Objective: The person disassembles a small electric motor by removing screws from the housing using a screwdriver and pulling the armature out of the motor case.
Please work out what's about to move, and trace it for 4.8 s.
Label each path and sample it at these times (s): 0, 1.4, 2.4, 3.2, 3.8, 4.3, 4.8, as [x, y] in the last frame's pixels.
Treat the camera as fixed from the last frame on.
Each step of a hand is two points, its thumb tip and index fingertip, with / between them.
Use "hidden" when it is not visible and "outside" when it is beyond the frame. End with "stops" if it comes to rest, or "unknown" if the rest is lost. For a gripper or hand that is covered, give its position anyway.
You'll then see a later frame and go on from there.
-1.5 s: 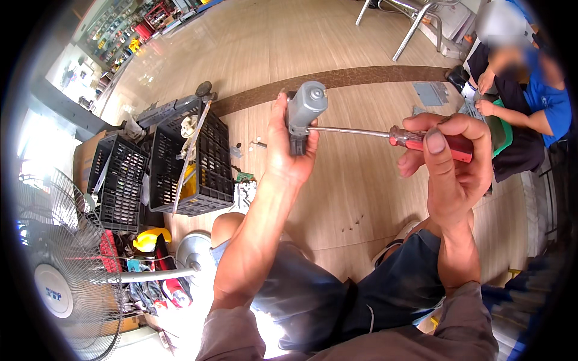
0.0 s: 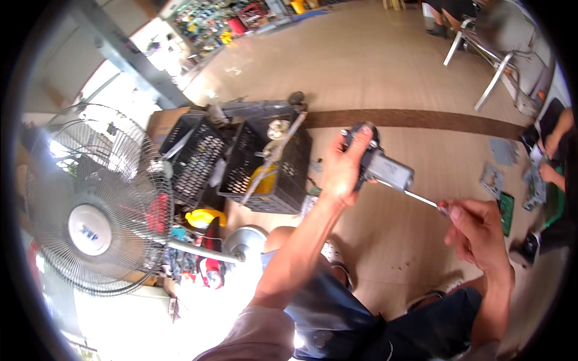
red-handled screwdriver: [435, 206] [433, 204] [445, 201] [449, 195] [448, 197] [451, 195] [456, 190]
black motor gearbox: [363, 152] [353, 152] [363, 155] [368, 154] [368, 156] [371, 157] [374, 161]
grey metal motor case: [391, 171] [381, 173] [387, 162] [393, 162] [393, 160] stops
left hand: [365, 125]/[368, 135] [354, 127]/[357, 139] [363, 127]/[368, 141] [371, 127]/[374, 140] [369, 128]/[372, 139] [371, 129]/[376, 142] [372, 134]/[379, 144]
right hand: [457, 203]/[449, 208] [458, 195]/[453, 181] [471, 202]/[473, 189] [471, 197]/[474, 188] [474, 192]/[473, 183] [471, 196]/[481, 177] [476, 194]/[487, 175]

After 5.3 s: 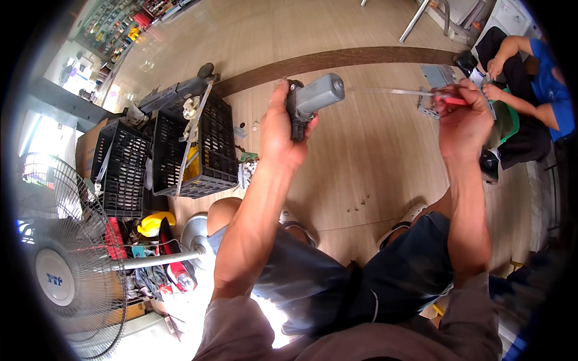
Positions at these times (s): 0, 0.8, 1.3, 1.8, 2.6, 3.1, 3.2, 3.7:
red-handled screwdriver: [430, 94] [367, 183] [362, 181] [388, 177] [383, 228] [414, 118] [429, 161] [428, 155]
black motor gearbox: [295, 108] [316, 104] [318, 104] [300, 109] [289, 115] [299, 116] [307, 112] [322, 118]
grey metal motor case: [320, 94] [356, 104] [357, 105] [322, 90] [312, 113] [331, 124] [341, 129] [348, 146]
small housing screw: [315, 119] [335, 125] [341, 127] hidden hidden hidden hidden hidden
left hand: [282, 81]/[295, 88] [305, 76]/[312, 87] [306, 78]/[314, 88] [288, 75]/[301, 82] [280, 78]/[292, 85] [293, 82]/[304, 92] [303, 82]/[311, 91] [324, 93]/[323, 99]
right hand: [464, 90]/[460, 81] [339, 122]/[341, 125] [345, 126]/[345, 125] [363, 140]/[363, 147] [373, 196]/[372, 201] [366, 64]/[375, 83] [363, 99]/[368, 100] [349, 163]/[358, 134]

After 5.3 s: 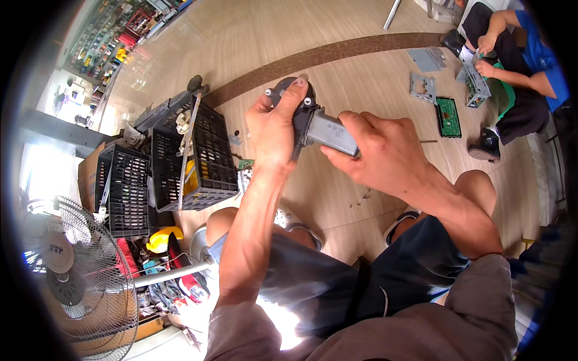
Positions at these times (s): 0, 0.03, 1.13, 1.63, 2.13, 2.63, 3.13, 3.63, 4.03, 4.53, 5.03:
red-handled screwdriver: [425, 142] [426, 142] [416, 144] [424, 141] [420, 145] [404, 140] [390, 136] [401, 131] [395, 139] [393, 128] [392, 141]
black motor gearbox: [300, 110] [300, 110] [295, 111] [296, 117] [299, 122] [291, 123] [283, 104] [296, 103] [296, 105] stops
grey metal motor case: [333, 134] [333, 134] [325, 139] [336, 144] [331, 147] [309, 149] [299, 143] [313, 133] [310, 134] [313, 141] [312, 140]
left hand: [300, 81]/[300, 87] [300, 81]/[300, 88] [298, 83]/[297, 87] [299, 85]/[295, 91] [297, 90]/[298, 98] [300, 95]/[301, 110] [289, 80]/[287, 95] [300, 77]/[300, 93] [298, 81]/[299, 95] [303, 85]/[304, 95] [297, 85]/[296, 98]
right hand: [332, 148]/[352, 130] [331, 149]/[352, 130] [332, 154]/[343, 124] [340, 160]/[349, 130] [338, 160]/[346, 131] [333, 156]/[332, 138] [309, 154]/[317, 126] [321, 147]/[331, 121] [318, 145]/[329, 125] stops

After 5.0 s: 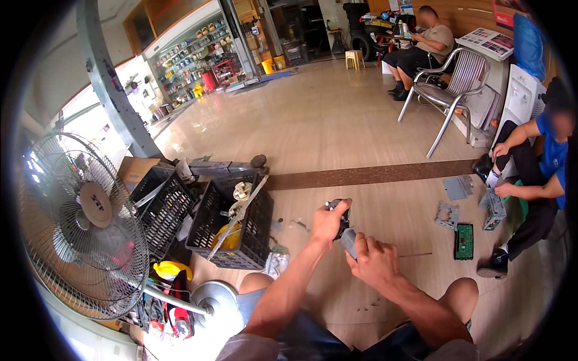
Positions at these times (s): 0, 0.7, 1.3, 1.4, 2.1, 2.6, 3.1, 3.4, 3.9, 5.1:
red-handled screwdriver: [406, 255] [370, 283] [350, 296] [342, 310] [358, 331] [390, 241] [401, 257] [406, 266] [414, 278] hidden
black motor gearbox: [341, 218] [321, 224] [300, 222] [294, 224] [313, 225] [327, 219] [346, 225] [349, 222] [348, 226] [345, 221]
grey metal motor case: [350, 243] [397, 230] [344, 266] [332, 284] [333, 314] [336, 309] stops
copper-wound motor armature: hidden [330, 225] [320, 224] [313, 228] [335, 237] [348, 230] [363, 247] [362, 246] [357, 251] [360, 247]
left hand: [348, 201]/[344, 210] [320, 192]/[327, 212] [295, 189]/[302, 203] [288, 191]/[297, 204] [309, 193]/[318, 205] [322, 189]/[327, 204] [346, 200]/[345, 213] [350, 198]/[348, 209] [348, 201]/[348, 217] [344, 198]/[345, 210]
right hand: [352, 251]/[362, 236] [386, 236]/[391, 224] [341, 269]/[344, 271] [332, 290]/[336, 292] [331, 310]/[334, 309] [363, 236]/[366, 222] [363, 258]/[374, 256] [357, 251]/[371, 251] [353, 260]/[368, 263] [354, 255]/[368, 253]

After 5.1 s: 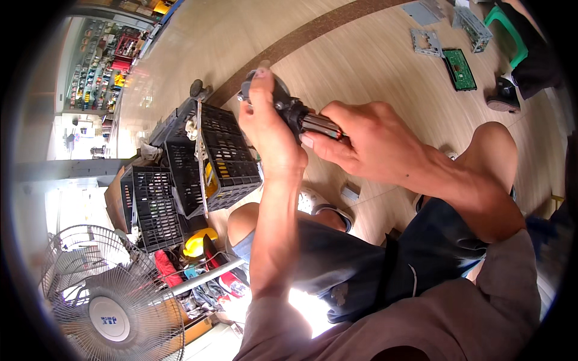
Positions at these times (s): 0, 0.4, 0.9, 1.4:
black motor gearbox: [283, 101] [272, 108] [268, 101] [277, 101]
copper-wound motor armature: [322, 126] [308, 116] [316, 117] [318, 113]
left hand: [261, 74]/[276, 86] [244, 78]/[257, 89] [243, 74]/[259, 90] [253, 71]/[271, 88]
right hand: [318, 143]/[338, 128] [330, 132]/[329, 110] [326, 132]/[322, 103] [328, 126]/[329, 103]

